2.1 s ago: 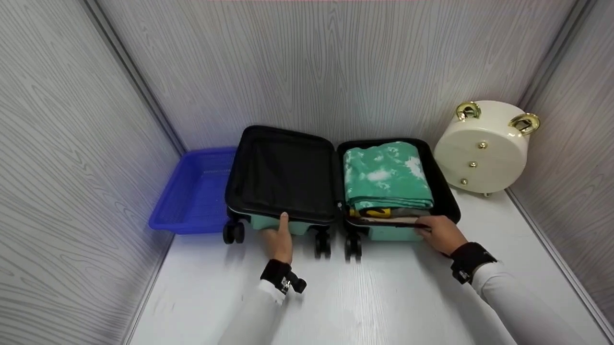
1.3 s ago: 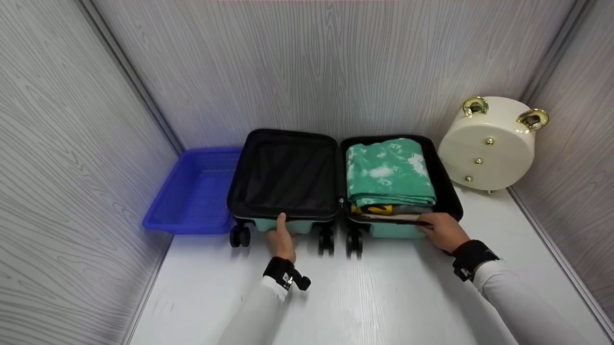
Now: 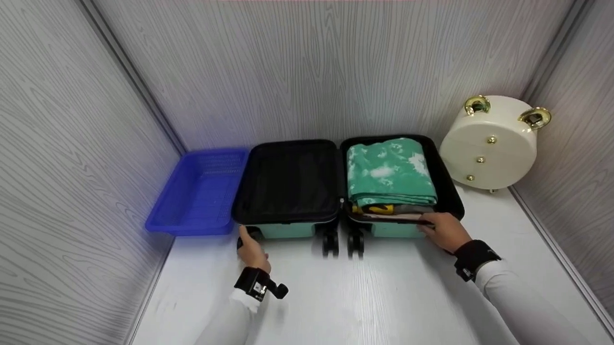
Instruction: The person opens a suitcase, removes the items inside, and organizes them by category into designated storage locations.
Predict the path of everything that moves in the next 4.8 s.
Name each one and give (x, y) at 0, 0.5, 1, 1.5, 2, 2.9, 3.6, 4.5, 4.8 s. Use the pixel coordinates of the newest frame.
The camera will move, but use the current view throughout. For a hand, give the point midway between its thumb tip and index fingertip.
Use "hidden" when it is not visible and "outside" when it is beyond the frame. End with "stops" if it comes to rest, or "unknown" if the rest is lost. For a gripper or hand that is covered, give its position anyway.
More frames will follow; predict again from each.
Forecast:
blue plastic basket: (200, 192) (200, 192) (197, 192) (187, 182) (210, 152) (358, 220) (378, 269) (382, 288) (382, 288)
left hand: (243, 226) (192, 223) (201, 218) (192, 210) (202, 196) (288, 229) (302, 250) (307, 266) (306, 260)
right hand: (412, 222) (412, 222) (412, 222) (412, 222) (412, 222) (424, 174) (431, 225) (431, 247) (432, 247)

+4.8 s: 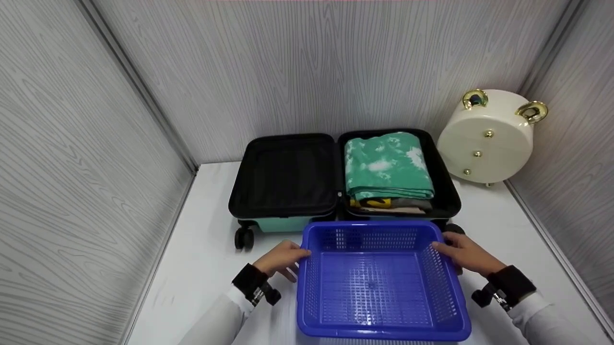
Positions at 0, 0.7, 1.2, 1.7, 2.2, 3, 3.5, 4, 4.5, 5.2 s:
green and white tie-dye garment: (388, 167) (388, 167) (388, 167) (388, 162) (392, 159) (396, 161) (397, 155) (403, 158) (391, 199) (380, 262)
left hand: (304, 253) (328, 174) (349, 172) (353, 169) (357, 168) (360, 167) (349, 154) (359, 166) (349, 188) (341, 230)
right hand: (429, 240) (430, 171) (422, 164) (421, 175) (419, 171) (418, 167) (415, 165) (416, 169) (428, 179) (408, 234)

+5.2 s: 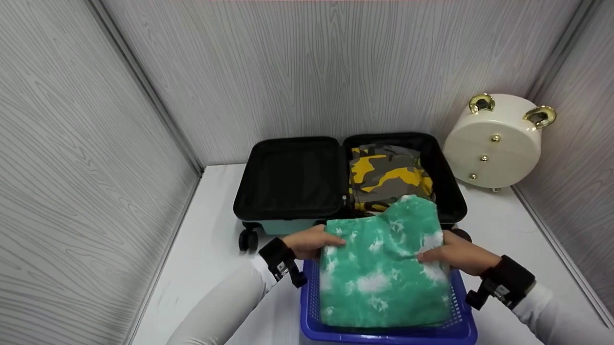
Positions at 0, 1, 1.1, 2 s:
left hand: (345, 234) (329, 245) (329, 244) (358, 177)
right hand: (412, 239) (413, 249) (414, 249) (419, 163)

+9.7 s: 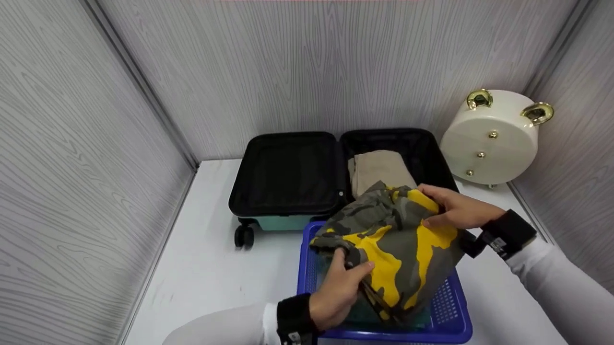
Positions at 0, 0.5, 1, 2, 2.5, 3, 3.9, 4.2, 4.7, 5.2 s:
grey and yellow camouflage garment: (391, 249) (390, 271) (388, 271) (380, 267) (380, 264) stops
folded beige garment: (380, 171) (380, 171) (380, 171) (380, 171) (380, 171) (380, 171) (380, 171) (385, 163) (384, 158) (385, 137)
left hand: (355, 248) (374, 301) (347, 223) (332, 234) (330, 229) (350, 180) (368, 168) (369, 176) (370, 176) (371, 160)
right hand: (409, 209) (386, 228) (388, 229) (392, 229) (389, 227) (399, 168) (412, 178) (407, 184) (397, 184) (402, 163)

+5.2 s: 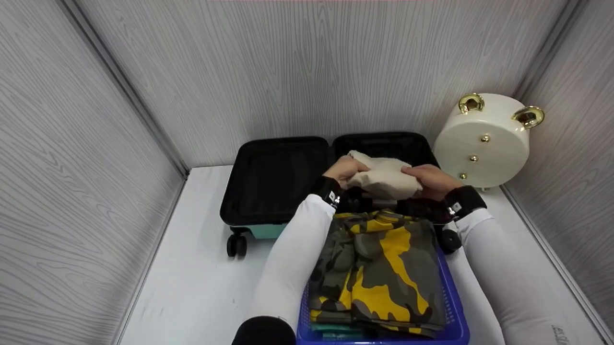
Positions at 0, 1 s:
folded beige garment: (383, 176) (386, 210)
left hand: (365, 166) (376, 177)
right hand: (396, 169) (405, 178)

